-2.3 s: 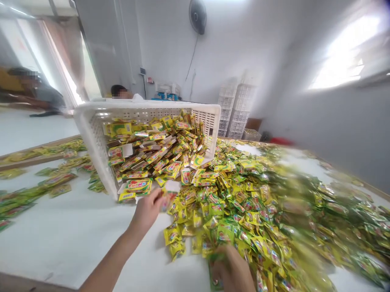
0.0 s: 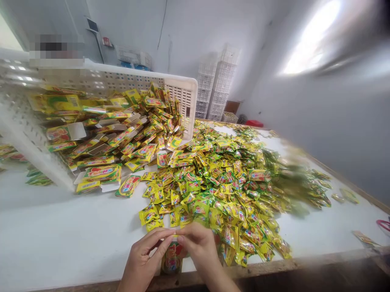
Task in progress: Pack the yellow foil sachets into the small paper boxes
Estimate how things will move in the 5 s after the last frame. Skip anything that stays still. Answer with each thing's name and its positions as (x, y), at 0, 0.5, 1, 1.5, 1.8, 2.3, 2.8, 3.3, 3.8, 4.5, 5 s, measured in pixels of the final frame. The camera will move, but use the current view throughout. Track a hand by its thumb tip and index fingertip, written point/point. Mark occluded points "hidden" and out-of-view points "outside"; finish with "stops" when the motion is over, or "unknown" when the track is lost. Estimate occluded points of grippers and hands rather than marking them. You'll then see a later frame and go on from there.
small yellow paper box: (129, 186) (129, 186) (129, 186) (129, 186) (129, 186) (129, 186) (127, 187) (143, 212) (177, 244) (177, 257) (179, 257)
bunch of yellow and green foil sachets: hidden hidden (199, 214) (195, 219) (174, 226) (170, 233) (178, 247) (188, 218) (185, 228) hidden hidden
left hand: (170, 241)/(174, 233) (170, 263)/(177, 249) unknown
right hand: (176, 238)/(175, 236) (187, 263)/(176, 252) (204, 233)/(195, 221) (199, 218)/(199, 220) (180, 224)/(182, 227) (175, 228)/(178, 235) (174, 246)/(177, 251) (187, 223)/(183, 224) (193, 230)/(189, 232) (179, 241)/(178, 246) (183, 237)/(179, 235)

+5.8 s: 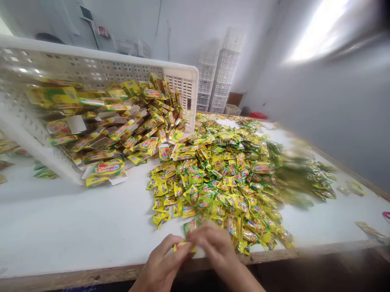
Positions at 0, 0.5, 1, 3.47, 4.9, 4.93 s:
small yellow paper box: (107, 168) (107, 168) (107, 168) (161, 251) (179, 246) (179, 246)
bunch of yellow and green foil sachets: hidden (208, 194) (163, 212) (197, 239) hidden hidden
right hand: (199, 237)/(191, 233) (211, 197)/(206, 187) (169, 211)/(166, 201) (195, 237)/(191, 237) (182, 233)/(179, 237) (185, 229)/(181, 229)

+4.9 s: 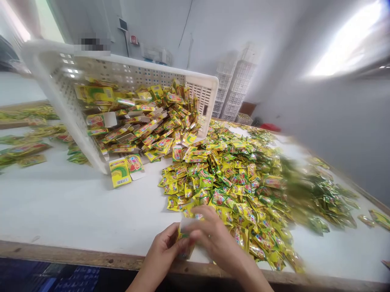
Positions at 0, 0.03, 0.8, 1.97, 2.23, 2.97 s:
small yellow paper box: (186, 244) (186, 244) (194, 241) (186, 239) hidden hidden
right hand: (193, 231)/(190, 234) (196, 227)/(193, 228) (194, 233)/(194, 234) (195, 239)/(191, 237) (212, 196)/(202, 188) (233, 194)/(228, 194)

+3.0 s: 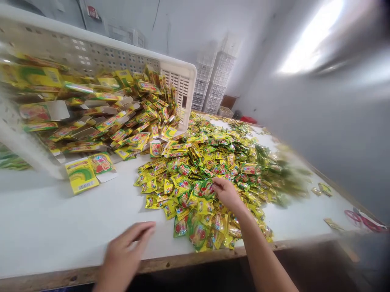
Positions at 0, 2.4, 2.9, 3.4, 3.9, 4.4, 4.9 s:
small yellow paper box: (82, 175) (119, 217) (162, 214) (170, 236) (172, 237) (170, 238) (175, 242)
bunch of yellow and green foil sachets: (206, 188) hidden (181, 210) (175, 213) (175, 212) hidden hidden
left hand: (154, 231)/(155, 228) (111, 225)/(117, 213) (158, 219)/(157, 209) (180, 228)/(176, 224) (178, 225)/(178, 221) (181, 229)/(182, 214) (177, 228)/(183, 216)

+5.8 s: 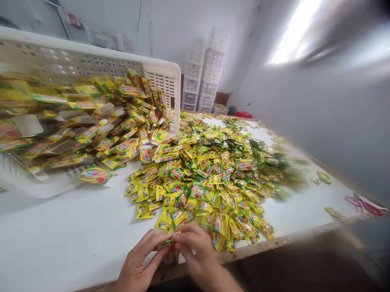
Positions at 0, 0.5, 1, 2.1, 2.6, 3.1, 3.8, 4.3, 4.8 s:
small yellow paper box: (96, 176) (96, 176) (96, 176) (96, 176) (96, 176) (86, 180) (163, 231) (163, 250) (162, 256)
bunch of yellow and green foil sachets: hidden (211, 189) (176, 209) (182, 215) (163, 233) (164, 256) (166, 215) hidden hidden
yellow foil sachet: (166, 221) (166, 221) (166, 221) (159, 233) hidden hidden hidden hidden hidden
right hand: (183, 238)/(175, 232) (214, 190)/(210, 188) (179, 205)/(179, 203) (184, 212)/(181, 215) (162, 240)/(164, 236) (164, 258)/(167, 255) (174, 218)/(175, 224) (167, 228)/(160, 226) (169, 236)/(167, 228)

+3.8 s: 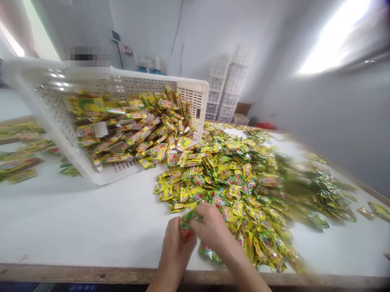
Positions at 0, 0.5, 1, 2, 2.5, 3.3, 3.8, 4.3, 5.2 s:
small yellow paper box: (186, 231) (186, 248) (185, 253) (190, 253) hidden hidden hidden hidden hidden
small yellow paper box: hidden hidden hidden hidden hidden hidden (166, 201) (159, 202) (166, 219)
small yellow paper box: hidden hidden hidden hidden hidden hidden (156, 216) (136, 247) hidden
bunch of yellow and green foil sachets: hidden hidden hidden hidden (217, 209) (202, 241) (203, 237) (194, 245) (203, 228)
left hand: (192, 232)/(187, 225) (192, 243)/(193, 235) (184, 235)/(193, 231) (188, 249)/(198, 240) unknown
right hand: (197, 220)/(198, 225) (192, 228)/(187, 224) (193, 235)/(191, 228) (212, 221)/(202, 215) (218, 210)/(218, 200) (215, 237)/(212, 231) (207, 231)/(207, 226) (192, 243)/(196, 241) (195, 223)/(196, 218)

